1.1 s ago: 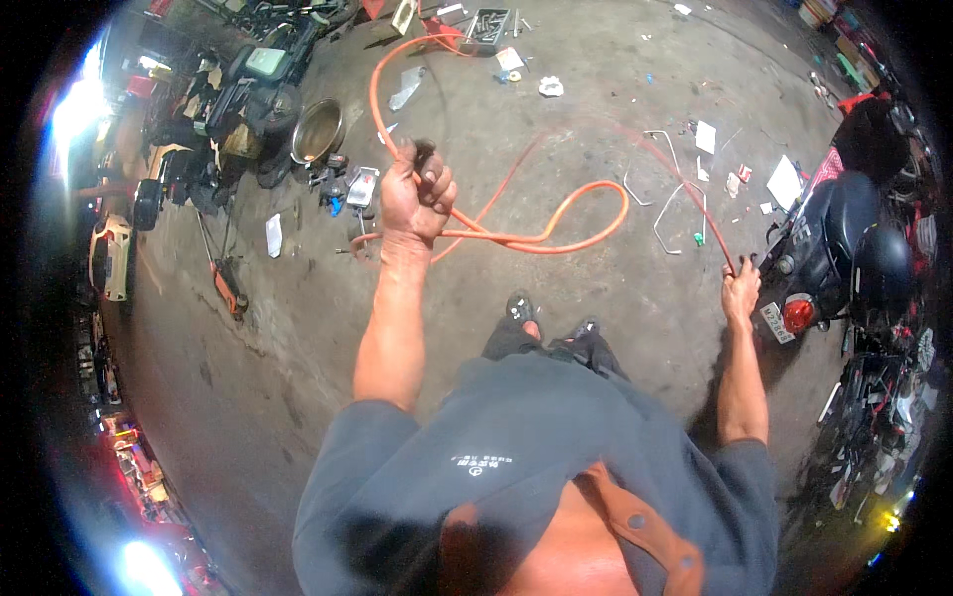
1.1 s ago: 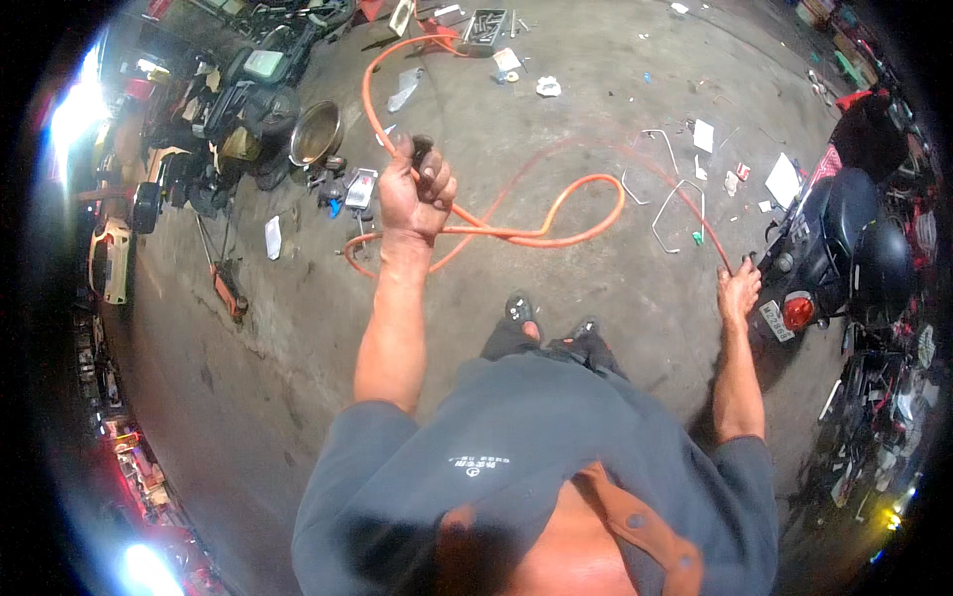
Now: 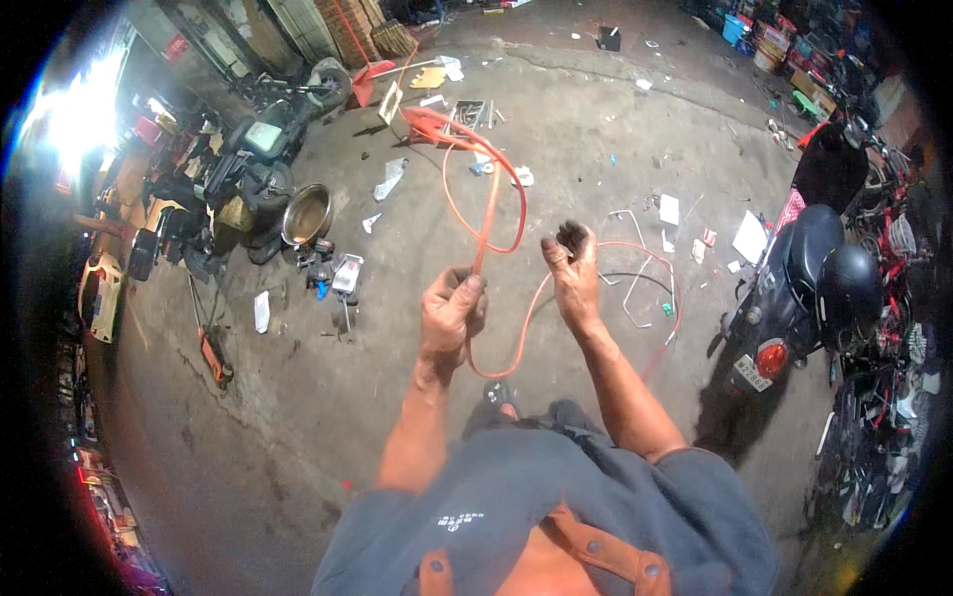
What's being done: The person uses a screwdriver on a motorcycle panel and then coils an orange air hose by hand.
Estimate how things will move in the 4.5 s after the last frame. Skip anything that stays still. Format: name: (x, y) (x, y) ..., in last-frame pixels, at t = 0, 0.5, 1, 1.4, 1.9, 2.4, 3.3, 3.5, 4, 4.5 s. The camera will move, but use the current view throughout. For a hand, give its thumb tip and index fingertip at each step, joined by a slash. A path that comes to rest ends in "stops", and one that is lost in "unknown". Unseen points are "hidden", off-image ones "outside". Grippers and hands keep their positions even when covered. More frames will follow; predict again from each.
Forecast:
orange air hose: (485, 238) (500, 253) (467, 205) (522, 380) (559, 460) (478, 391) (355, 320) (387, 270) (413, 199) (414, 167)
left hand: (477, 274)/(483, 277) (486, 322)/(501, 310) (451, 291)/(443, 288) (347, 330)/(348, 333) (403, 413)/(404, 391) (387, 341)/(406, 313) (205, 228)/(209, 227) (285, 243)/(287, 248) (278, 245)/(283, 244) (326, 220)/(329, 218)
right hand: (549, 236)/(566, 221) (527, 192)/(515, 195) (544, 236)/(544, 242) (615, 187)/(620, 181) (472, 217)/(452, 224) (511, 158)/(446, 203) (441, 210)/(393, 254) (456, 199)/(425, 242) (500, 177)/(482, 203) (483, 134)/(473, 158)

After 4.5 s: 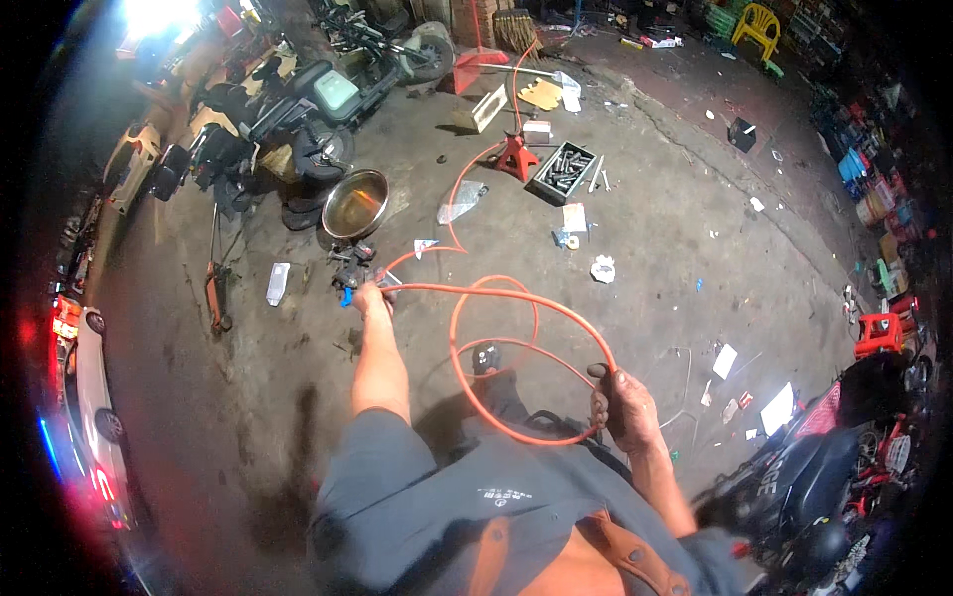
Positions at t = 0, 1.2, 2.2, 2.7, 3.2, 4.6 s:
orange air hose: (506, 294) (789, 270) (653, 172) (892, 255) (891, 222) (698, 90)
left hand: (372, 275)/(375, 273) outside outside (701, 170)/(701, 175) (719, 171)/(718, 166) (672, 10)/(666, 8)
right hand: (623, 366)/(592, 368) (895, 272)/(889, 261) (762, 410)/(753, 418) (753, 170)/(737, 173) (750, 131)/(732, 131) (789, 179)/(784, 187)

